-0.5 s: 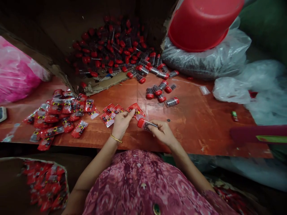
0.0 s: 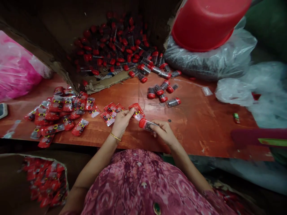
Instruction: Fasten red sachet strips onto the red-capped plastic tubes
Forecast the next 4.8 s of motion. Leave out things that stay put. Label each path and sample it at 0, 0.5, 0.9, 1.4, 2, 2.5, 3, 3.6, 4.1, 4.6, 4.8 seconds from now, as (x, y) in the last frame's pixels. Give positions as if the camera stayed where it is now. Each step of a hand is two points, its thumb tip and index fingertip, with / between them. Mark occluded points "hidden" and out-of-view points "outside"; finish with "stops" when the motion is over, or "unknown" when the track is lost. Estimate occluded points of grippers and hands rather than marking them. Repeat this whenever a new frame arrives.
red-capped plastic tube: (147, 125) (147, 125) (145, 127) (146, 126) (146, 124) (144, 122) (141, 117) (135, 118) (134, 120) (136, 117) (137, 116)
red printed sachet: (137, 111) (135, 111) (137, 112) (137, 112) (136, 113) (135, 113) (132, 111) (127, 108) (125, 108) (127, 106) (129, 107)
left hand: (136, 108)/(135, 116) (138, 109)/(136, 116) (136, 108)/(136, 116) (136, 109)/(131, 120) (135, 110)/(131, 120) (138, 112)/(137, 114) (139, 113)/(138, 113) (132, 110)/(135, 112) (131, 109)/(135, 112) (134, 109)/(137, 111) (138, 111)/(140, 115)
right hand: (149, 126)/(151, 131) (150, 126)/(151, 131) (147, 127)/(148, 132) (149, 125)/(149, 130) (149, 124)/(149, 129) (147, 122)/(146, 126) (142, 119)/(141, 125) (135, 122)/(135, 120) (131, 123)/(132, 119) (134, 120)/(133, 123) (135, 118)/(135, 120)

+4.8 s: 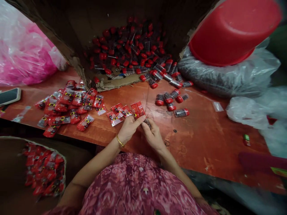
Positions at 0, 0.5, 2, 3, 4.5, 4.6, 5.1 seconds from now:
red-capped plastic tube: (144, 121) (142, 116) (141, 117) (139, 117) hidden hidden hidden
red printed sachet: (138, 110) (138, 112) (138, 112) (137, 113) (133, 120) (132, 120) (132, 124)
left hand: (147, 116)/(148, 120) (147, 116)/(144, 125) (141, 117)/(140, 114) (139, 114)/(138, 118) (137, 121)/(136, 121) (136, 123)/(135, 123) (131, 128)/(131, 127)
right hand: (142, 123)/(141, 125) (144, 121)/(144, 125) (143, 121)/(142, 123) (142, 120)/(139, 125) (135, 127)/(135, 126) (135, 127)/(135, 124) (132, 131)/(132, 127)

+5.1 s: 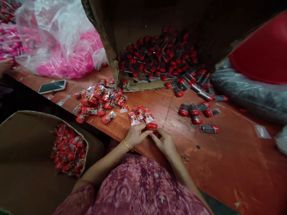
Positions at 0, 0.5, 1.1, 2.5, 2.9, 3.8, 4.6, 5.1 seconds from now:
red printed sachet: (152, 127) (105, 99) (109, 102) stops
red-capped plastic tube: (184, 110) (184, 110) (181, 116) (181, 121) (184, 120) (179, 134) (174, 132) (167, 126)
red printed sachet: hidden (148, 115) (149, 116) (162, 120) (162, 118) (162, 122) (165, 119) (161, 116)
left hand: (151, 130)/(150, 129) (107, 102)/(102, 100) (148, 117)/(147, 113) (165, 124)/(161, 131) (165, 118)/(158, 123) (163, 117)/(159, 121) (172, 126)/(165, 122) (169, 122)/(164, 121)
right hand: (150, 133)/(150, 130) (161, 128)/(158, 125) (174, 122)/(177, 116) (165, 125)/(161, 132) (181, 125)/(177, 125) (179, 140)/(179, 130) (171, 139)/(173, 129) (163, 132)/(166, 123)

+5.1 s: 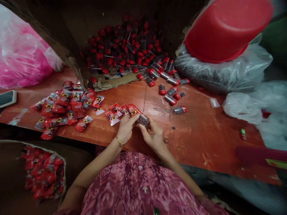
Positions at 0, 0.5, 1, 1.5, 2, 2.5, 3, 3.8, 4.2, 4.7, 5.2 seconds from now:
red-capped plastic tube: (141, 119) (135, 117) hidden hidden hidden hidden hidden hidden hidden hidden hidden
red printed sachet: (134, 111) (128, 112) (76, 103) (75, 110) stops
red-capped plastic tube: (179, 110) (179, 110) (174, 112) (154, 111) (156, 113) (156, 113) (154, 111) (147, 126) (148, 124) (145, 123) (143, 117)
red printed sachet: hidden hidden (126, 112) (127, 110) (136, 105) (136, 112) (138, 109) (138, 112) (140, 112) (139, 110) (136, 110)
left hand: (142, 115)/(139, 115) (137, 115)/(135, 116) (92, 104)/(80, 99) (127, 111)/(128, 110) (133, 111)/(132, 105) (140, 114)/(136, 117) (139, 109)/(134, 116) (140, 111)/(137, 116) (140, 112)/(137, 118) (144, 115)/(140, 113) (143, 115)/(139, 112)
right hand: (141, 125)/(141, 116) (134, 119)/(133, 116) (173, 110)/(176, 106) (151, 116)/(150, 112) (137, 109)/(135, 113) (139, 114)/(138, 121) (151, 112)/(158, 115) (146, 132)/(146, 119) (145, 130)/(147, 118) (142, 126)/(145, 117) (141, 121)/(144, 112)

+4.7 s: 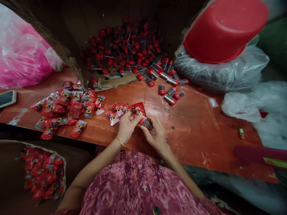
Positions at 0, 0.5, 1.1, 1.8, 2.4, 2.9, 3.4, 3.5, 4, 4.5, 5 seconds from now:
red-capped plastic tube: (145, 122) (143, 117) (129, 111) hidden hidden hidden hidden hidden hidden hidden hidden
red printed sachet: (139, 110) (136, 110) (128, 108) (90, 97) stops
red-capped plastic tube: (161, 90) (161, 90) (161, 90) (156, 98) (146, 110) (154, 113) stops
red printed sachet: hidden hidden hidden (128, 110) (128, 109) (136, 108) (133, 113) (136, 112) (147, 104) (142, 104) (137, 106)
left hand: (144, 114)/(140, 112) (143, 114)/(138, 111) (132, 113)/(132, 114) (128, 108)/(127, 106) (130, 110)/(130, 108) (135, 108)/(135, 104) (136, 116)/(135, 121) (136, 114)/(135, 119) (139, 110)/(136, 110) (134, 106)/(132, 106) (143, 108)/(139, 113)
right hand: (142, 125)/(144, 116) (141, 120)/(144, 112) (129, 115)/(133, 114) (152, 104)/(153, 97) (140, 116)/(140, 113) (139, 109)/(136, 111) (141, 113)/(140, 120) (143, 112)/(141, 119) (155, 102)/(152, 110) (150, 103)/(147, 105) (143, 107)/(139, 109)

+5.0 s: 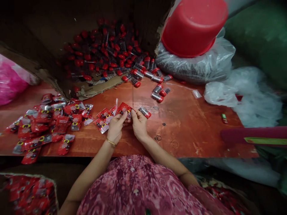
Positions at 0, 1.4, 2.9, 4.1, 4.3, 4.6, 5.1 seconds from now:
red-capped plastic tube: (144, 112) (138, 129) (134, 125) (125, 126) (120, 123) hidden hidden
red printed sachet: (125, 110) (121, 118) (122, 118) (114, 119) (112, 119) (90, 116) hidden
red-capped plastic tube: (157, 97) (157, 97) (157, 97) (157, 97) (157, 97) (157, 97) (145, 111)
left hand: (129, 112)/(128, 117) (124, 115)/(125, 120) (130, 121)/(129, 122) (122, 119)/(124, 122) (121, 120)/(124, 123) (99, 113)/(103, 115) (105, 108)/(106, 107)
right hand: (131, 111)/(127, 113) (143, 128)/(141, 126) (137, 125)/(136, 124) (126, 129)/(128, 123) (121, 127)/(127, 123) (119, 116)/(123, 115) (148, 112)/(142, 108)

